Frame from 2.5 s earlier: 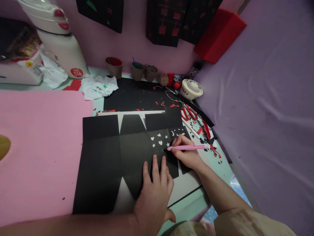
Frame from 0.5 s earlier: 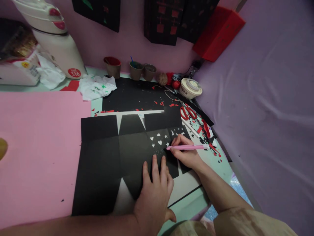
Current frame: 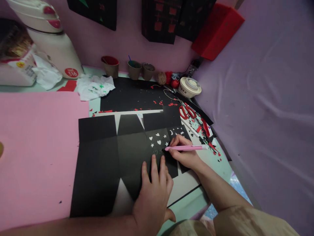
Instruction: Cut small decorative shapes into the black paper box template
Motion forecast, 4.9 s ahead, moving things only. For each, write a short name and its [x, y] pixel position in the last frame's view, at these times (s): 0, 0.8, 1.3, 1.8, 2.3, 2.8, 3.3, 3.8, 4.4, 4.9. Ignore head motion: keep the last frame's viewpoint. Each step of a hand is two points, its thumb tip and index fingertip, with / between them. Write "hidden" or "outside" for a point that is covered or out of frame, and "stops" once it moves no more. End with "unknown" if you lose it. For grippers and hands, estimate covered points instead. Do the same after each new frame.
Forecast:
pink pen-style craft knife: [185, 148] [196, 146] [189, 153] [186, 155] [187, 155] [184, 161] stops
right hand: [169, 149]/[175, 150] [177, 141]/[179, 143] [172, 147]/[173, 150] [169, 148]/[170, 151] [169, 148]/[170, 152] [167, 149]/[169, 155] stops

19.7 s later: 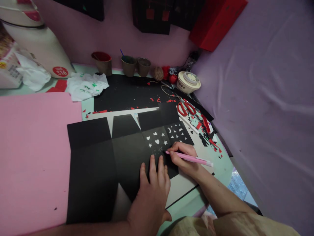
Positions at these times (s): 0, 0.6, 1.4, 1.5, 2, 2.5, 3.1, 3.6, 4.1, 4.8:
pink pen-style craft knife: [189, 158] [201, 152] [189, 158] [189, 160] [186, 159] [185, 161] [184, 164] [186, 162] stops
black paper box template: [129, 157] [129, 159] [128, 164] stops
left hand: [173, 215]/[168, 169] [175, 218]/[167, 167] [173, 204]/[166, 160] [174, 205]/[167, 160] unknown
right hand: [170, 152]/[171, 157] [185, 142]/[180, 144] [171, 148]/[174, 151] [170, 148]/[173, 152] [168, 148]/[171, 153] stops

